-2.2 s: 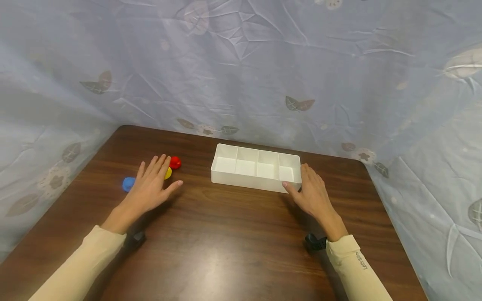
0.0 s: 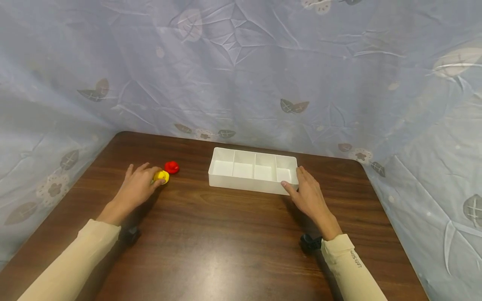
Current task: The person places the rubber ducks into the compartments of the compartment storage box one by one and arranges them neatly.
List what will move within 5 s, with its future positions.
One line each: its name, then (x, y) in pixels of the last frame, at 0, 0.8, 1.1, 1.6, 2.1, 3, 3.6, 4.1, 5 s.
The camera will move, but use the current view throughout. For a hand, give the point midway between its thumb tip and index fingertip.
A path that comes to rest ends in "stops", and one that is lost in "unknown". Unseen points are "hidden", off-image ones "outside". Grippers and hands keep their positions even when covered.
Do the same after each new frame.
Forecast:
yellow rubber duck: (162, 177) (161, 170) (167, 166) (184, 159) (199, 156) (242, 160) (260, 163) (272, 166) (288, 172)
left hand: (163, 176) (161, 169) (167, 164) (184, 158) (199, 155) (244, 161) (260, 163) (272, 167) (287, 173)

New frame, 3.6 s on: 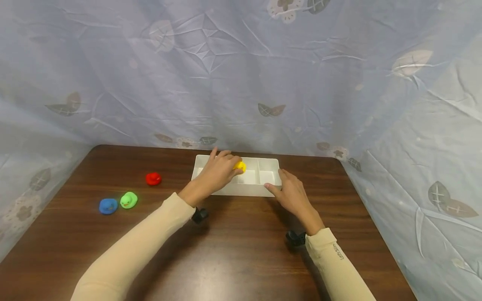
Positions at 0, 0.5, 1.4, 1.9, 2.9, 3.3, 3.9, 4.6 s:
yellow rubber duck: (241, 167) (253, 169) (269, 174) (272, 175) (274, 175) (274, 174) (272, 177) (270, 181)
left hand: (242, 167) (254, 170) (269, 175) (271, 176) stops

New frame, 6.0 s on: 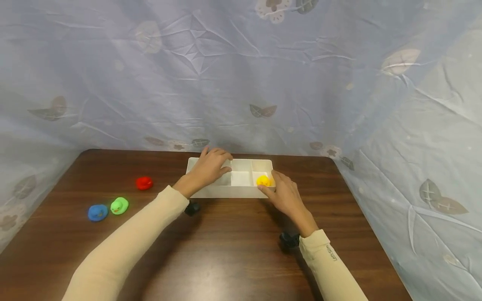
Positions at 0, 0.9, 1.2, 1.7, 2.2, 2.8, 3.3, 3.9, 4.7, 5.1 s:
left hand: (232, 164) (192, 162) (180, 160) (160, 166) (152, 171) (150, 176) (150, 179) (148, 180) (148, 175) (149, 174)

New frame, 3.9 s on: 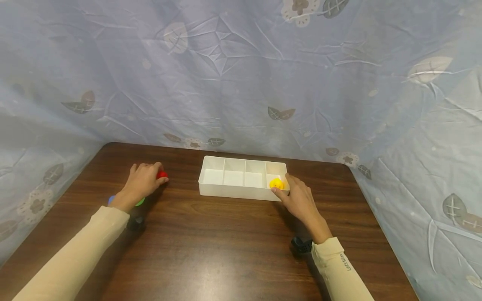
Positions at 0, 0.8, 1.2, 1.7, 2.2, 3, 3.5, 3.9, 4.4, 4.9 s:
red rubber duck: (162, 176) (163, 170) (163, 170) (166, 167) (175, 164) (194, 161) (206, 162) (211, 163) (224, 162) (238, 166)
left hand: (165, 175) (165, 170) (166, 169) (168, 167) (177, 164) (197, 160) (209, 162) (214, 163) (227, 164) (240, 168)

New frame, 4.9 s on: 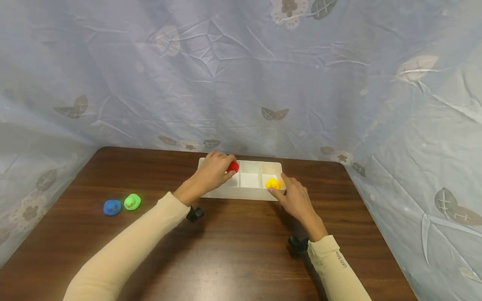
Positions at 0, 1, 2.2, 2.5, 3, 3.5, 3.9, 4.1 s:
red rubber duck: (233, 167) (251, 174) (257, 176) (256, 176) (253, 182) stops
left hand: (235, 168) (252, 175) (257, 178) (256, 178) (254, 174) (254, 179) stops

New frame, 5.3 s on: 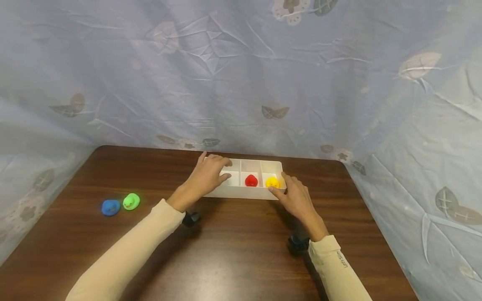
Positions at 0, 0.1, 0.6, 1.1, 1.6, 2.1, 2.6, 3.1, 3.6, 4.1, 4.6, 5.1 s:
green rubber duck: (131, 201) (131, 201) (131, 201) (131, 201) (131, 201) (131, 201) (131, 201) (131, 200) (130, 200) (135, 195) (155, 185) (178, 177)
left hand: (231, 171) (225, 170) (194, 172) (158, 178) (148, 183) (140, 190) (135, 197) (133, 200) (132, 199) (136, 197) (156, 188) (180, 180)

